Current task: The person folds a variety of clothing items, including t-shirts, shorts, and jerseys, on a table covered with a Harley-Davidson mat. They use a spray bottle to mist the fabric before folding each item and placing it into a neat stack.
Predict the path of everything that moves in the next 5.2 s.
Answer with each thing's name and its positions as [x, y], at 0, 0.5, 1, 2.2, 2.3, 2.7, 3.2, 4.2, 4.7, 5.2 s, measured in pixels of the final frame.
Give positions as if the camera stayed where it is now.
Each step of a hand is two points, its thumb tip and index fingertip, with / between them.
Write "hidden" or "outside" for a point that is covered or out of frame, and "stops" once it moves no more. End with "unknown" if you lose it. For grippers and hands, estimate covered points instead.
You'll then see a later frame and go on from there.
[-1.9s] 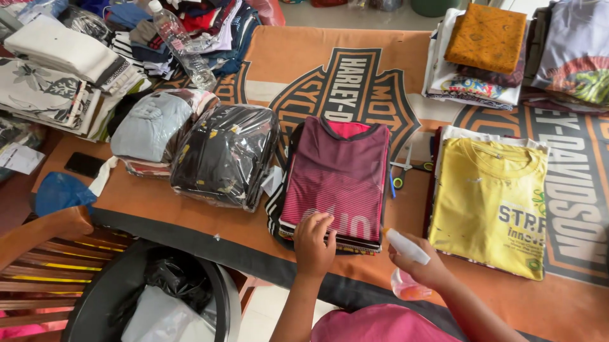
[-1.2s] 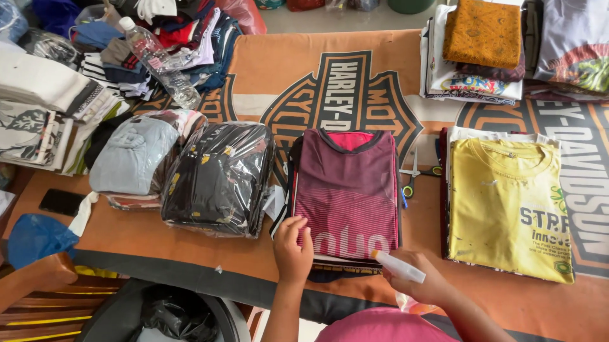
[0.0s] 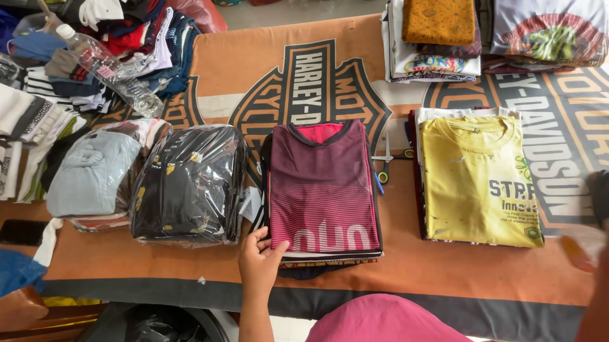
clear spray bottle with white trigger head: [517, 266] [586, 260] outside outside outside outside outside outside [561, 263] [520, 265]
pink and maroon striped jersey: [321, 188] [322, 188] [321, 189] [473, 185] [498, 158] [496, 137] [480, 173] [482, 174] [476, 181] [476, 181]
left hand: [284, 243]/[266, 228] [281, 238]/[278, 218] [287, 225]/[280, 214] [418, 159]/[422, 143] [437, 141]/[441, 125] [455, 180]/[450, 155] [437, 224]/[429, 211] [440, 234]/[413, 228] [388, 241]/[371, 208] [343, 260]/[331, 232]

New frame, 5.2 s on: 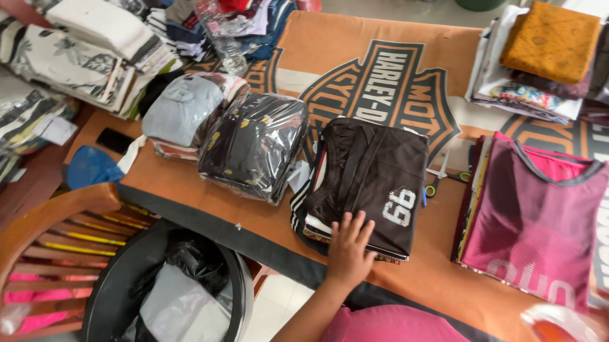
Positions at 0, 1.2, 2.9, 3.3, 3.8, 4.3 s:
clear spray bottle with white trigger head: [557, 326] [446, 301] outside outside stops
left hand: [375, 252]/[373, 222] [388, 258]/[379, 226] [317, 205]/[308, 196] [322, 205]/[309, 197] [321, 217]/[313, 219] [316, 220]/[354, 211]
right hand: [584, 290]/[603, 250] [430, 288]/[429, 288] outside [415, 256]/[424, 247] [416, 237]/[418, 240] [419, 226]/[420, 201]

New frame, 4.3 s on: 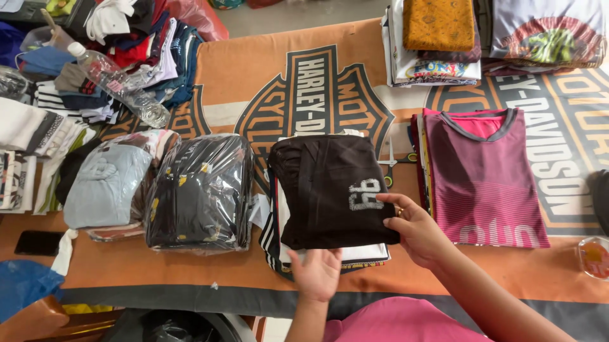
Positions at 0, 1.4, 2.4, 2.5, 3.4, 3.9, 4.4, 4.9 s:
black shorts with number 99: [333, 192] [488, 177] [487, 182] [487, 184] [491, 182] [490, 180] [475, 192] [483, 187]
left hand: [287, 250]/[321, 227] [438, 214]/[437, 205] [453, 197]/[444, 185] [462, 178]/[447, 168] [468, 140]/[467, 138] [451, 140]/[447, 137] [417, 143]/[408, 138] [437, 129]/[429, 125]
right hand: [384, 222]/[377, 198] [566, 220]/[544, 196] [472, 229]/[468, 215] [475, 229]/[468, 218] [478, 233]/[468, 225] [471, 234]/[464, 226] [525, 137]/[527, 136] [525, 128]/[531, 128]

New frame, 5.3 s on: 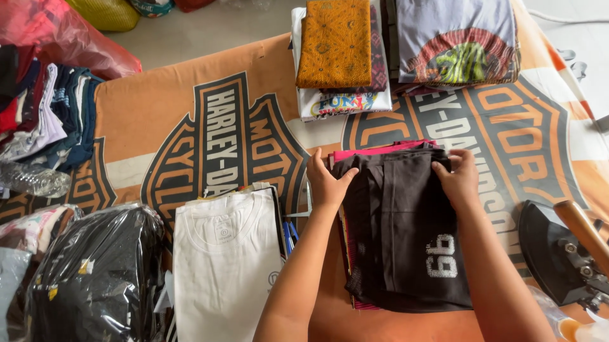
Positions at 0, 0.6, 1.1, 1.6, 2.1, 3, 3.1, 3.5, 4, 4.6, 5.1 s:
clear spray bottle with white trigger head: [563, 325] [563, 325] [563, 325] [563, 325] [514, 287] outside outside outside outside outside outside
black shorts with number 99: [405, 228] [401, 230] [395, 237] [370, 284] stops
white t-shirt with small round logo: [228, 268] [228, 268] [228, 268] [228, 268] [228, 268] [228, 268] [228, 268] [228, 268] [223, 274] [217, 277] [223, 293]
left hand: [356, 172]/[320, 151] [359, 248]/[338, 250] [372, 286]/[358, 310] [342, 333]/[327, 322] outside/[188, 334] outside outside outside/[267, 328] [235, 335]/[239, 326] [219, 331]/[222, 328] outside
right hand: [433, 164]/[450, 154] [453, 181]/[468, 171] [439, 237]/[466, 216] [472, 334]/outside [524, 259]/[512, 245] [292, 337]/[284, 307] outside [332, 312]/[331, 302] outside/[342, 334] [529, 288]/[529, 285] [388, 335]/[371, 328]

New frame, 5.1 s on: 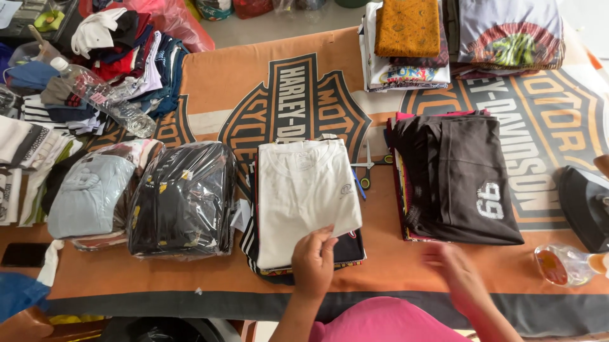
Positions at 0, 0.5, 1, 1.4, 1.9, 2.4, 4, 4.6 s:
clear spray bottle with white trigger head: [569, 265] [569, 265] [569, 265] [569, 265] [569, 265] [569, 265] [552, 269] [373, 277]
white t-shirt with small round logo: [306, 199] [330, 219] [420, 216] [490, 149] [453, 183] [458, 184] [451, 175] [451, 175]
left hand: [332, 237]/[332, 236] [287, 278]/[288, 271] [346, 215]/[348, 198] [422, 166]/[416, 135] [414, 222]/[399, 198] [413, 219]/[394, 209] [269, 241]/[259, 223] [238, 266]/[240, 249]
right hand: [445, 247]/[427, 247] [362, 236]/[360, 204] [516, 259]/[476, 202] [577, 155]/[573, 121] [507, 217]/[512, 190] [440, 176]/[445, 157] [546, 224]/[546, 212] [363, 262]/[371, 263]

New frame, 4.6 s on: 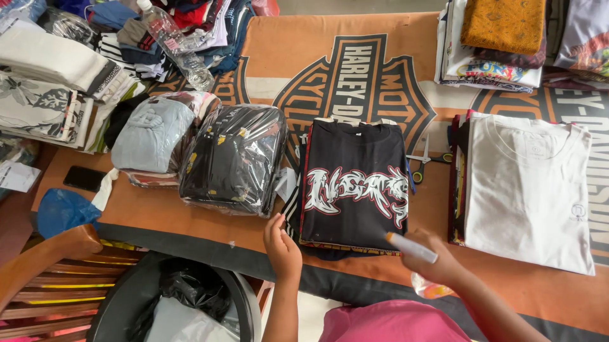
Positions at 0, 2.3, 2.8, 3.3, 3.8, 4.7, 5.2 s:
clear spray bottle with white trigger head: [426, 271] [608, 288] outside stops
black t-shirt with white and red lettering: [356, 186] [355, 186] [364, 182] [497, 223] [596, 147] [522, 194] [540, 189]
left hand: [279, 231]/[283, 216] [304, 227]/[300, 224] [339, 211]/[339, 188] [424, 205]/[435, 175] [512, 198]/[512, 142] [459, 247]/[446, 217] [388, 231]/[382, 208]
right hand: [405, 256]/[413, 259] [575, 288]/[598, 292] [402, 250]/[402, 221] [604, 229]/[597, 204] outside [567, 270]/[558, 253] outside

